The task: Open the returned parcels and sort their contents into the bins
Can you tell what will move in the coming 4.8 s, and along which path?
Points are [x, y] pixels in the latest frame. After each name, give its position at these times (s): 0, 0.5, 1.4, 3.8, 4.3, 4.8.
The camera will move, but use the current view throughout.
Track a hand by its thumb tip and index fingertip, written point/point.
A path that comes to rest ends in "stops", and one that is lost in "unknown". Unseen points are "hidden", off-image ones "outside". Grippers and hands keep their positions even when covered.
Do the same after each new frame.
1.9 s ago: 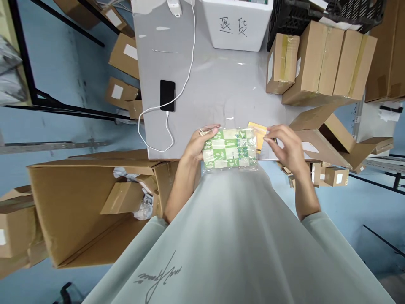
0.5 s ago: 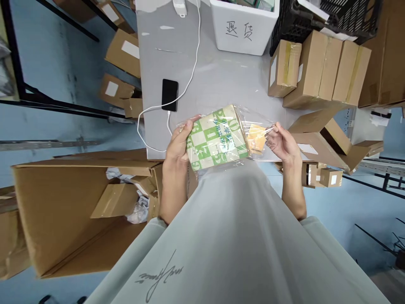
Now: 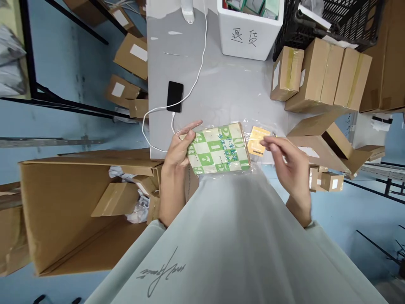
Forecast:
green checkered book: [219, 149] [222, 153] [258, 143] [265, 139] [265, 139] [261, 144]
clear plastic bag: [227, 149] [224, 151] [218, 130] [323, 151] [325, 148] [321, 141]
left hand: [195, 128]/[200, 123] [206, 136]/[207, 127] [195, 122]/[195, 121] [324, 153]/[321, 151] [336, 142]/[333, 141] unknown
right hand: [274, 146]/[264, 143] [244, 157]/[247, 154] [267, 145]/[268, 147] [330, 150]/[325, 152] [325, 151]/[323, 156] [268, 149]/[270, 149]

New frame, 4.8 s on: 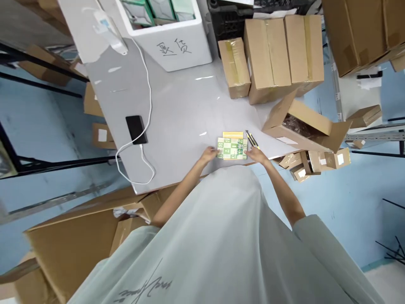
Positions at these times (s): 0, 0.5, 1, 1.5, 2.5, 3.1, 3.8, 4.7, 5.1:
green checkered book: [232, 149] [225, 148] [195, 146] [196, 148] [184, 157] [175, 160] [193, 158] [190, 161] [195, 156]
right hand: [242, 151]/[246, 150] [235, 149]/[240, 148] [203, 126]/[207, 121] [211, 149]/[215, 141] [183, 173]/[178, 163] [180, 171]/[176, 162] [199, 159]/[202, 152] [201, 166]/[211, 155] [202, 160]/[209, 149]

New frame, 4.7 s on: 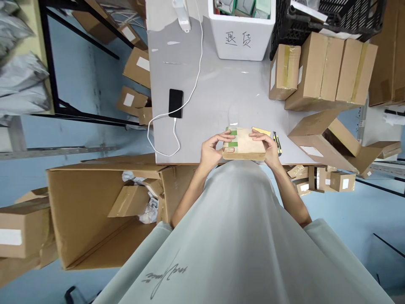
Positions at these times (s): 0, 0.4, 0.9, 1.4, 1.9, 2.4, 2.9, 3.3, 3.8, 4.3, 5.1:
green checkered book: [244, 144] [248, 140] [238, 141] [237, 143] [235, 139] [233, 138] [238, 138] [245, 139] [239, 145] [236, 143] [232, 144]
left hand: [237, 150]/[228, 144] [235, 146]/[229, 136] [232, 139]/[224, 126] [246, 149]/[231, 139] [222, 141]/[226, 139] [214, 138]/[224, 128] [228, 138]/[230, 137] [242, 140]/[240, 137] [241, 148]/[235, 139] [224, 145]/[228, 141] [214, 147]/[223, 134]
right hand: [251, 150]/[254, 144] [252, 145]/[254, 138] [254, 140]/[244, 132] [244, 149]/[240, 132] [252, 141]/[248, 129] [258, 137]/[251, 127] [254, 138]/[248, 130] [255, 139]/[248, 131] [244, 147]/[240, 133] [248, 144]/[247, 135] [255, 143]/[250, 137]

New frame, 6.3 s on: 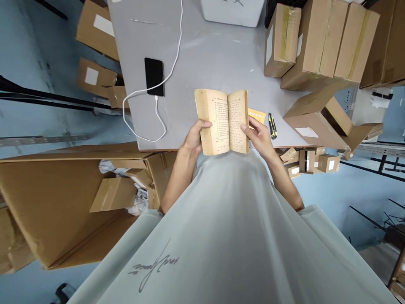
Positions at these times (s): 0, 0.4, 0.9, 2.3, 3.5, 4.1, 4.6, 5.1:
green checkered book: [224, 122] [230, 123] [241, 121] [241, 119] [237, 126] [236, 95] [239, 94] [238, 85]
left hand: [211, 122]/[219, 114] [213, 117]/[222, 121] [221, 126]/[217, 113] [230, 118]/[229, 118] [236, 124]/[232, 117] [225, 111]/[229, 114] [229, 108]/[232, 112] [231, 95]/[232, 99]
right hand: [241, 124]/[233, 113] [237, 125]/[231, 116] [253, 118]/[245, 121] [257, 105]/[249, 120] [241, 115]/[246, 115] [261, 101]/[261, 92] [263, 95]/[261, 89] [256, 89]/[258, 83]

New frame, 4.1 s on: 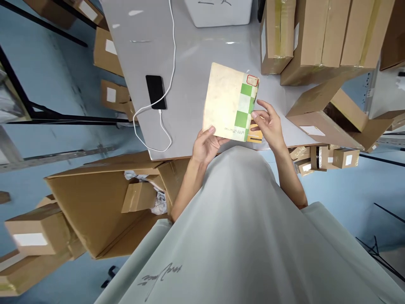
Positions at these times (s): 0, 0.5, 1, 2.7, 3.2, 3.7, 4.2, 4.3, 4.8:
green checkered book: [230, 102] [234, 99] [231, 87] outside outside outside stops
yellow booklet: [255, 133] [255, 133] [255, 133] [255, 133] [255, 133] [255, 133] [254, 125] [255, 126] [247, 103]
left hand: [214, 125]/[222, 125] [219, 121]/[225, 121] [220, 107]/[224, 108] outside outside [255, 48]/[253, 40] unknown
right hand: [251, 111]/[254, 98] [252, 104]/[253, 94] [246, 97]/[250, 87] outside outside [294, 38]/[289, 40] [259, 135]/[260, 134] [258, 134]/[258, 134] [249, 116]/[254, 119]

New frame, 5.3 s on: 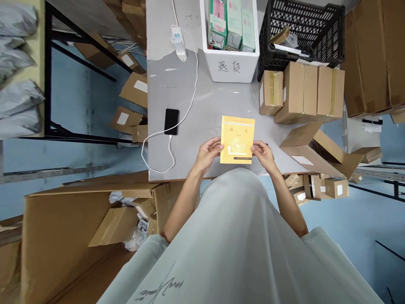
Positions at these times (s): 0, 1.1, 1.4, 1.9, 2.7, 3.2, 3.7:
yellow booklet: [237, 140] [236, 150] [239, 147] [237, 145] [237, 146] [237, 147] [235, 149]
left hand: [224, 145]/[223, 140] [222, 146]/[221, 141] [220, 150]/[226, 149] [221, 150]/[224, 151] [221, 149]/[223, 151] [221, 151]/[223, 152] [220, 152]/[222, 154]
right hand: [250, 147]/[250, 145] [246, 152]/[242, 155] [251, 151]/[245, 149] [251, 148]/[243, 148] stops

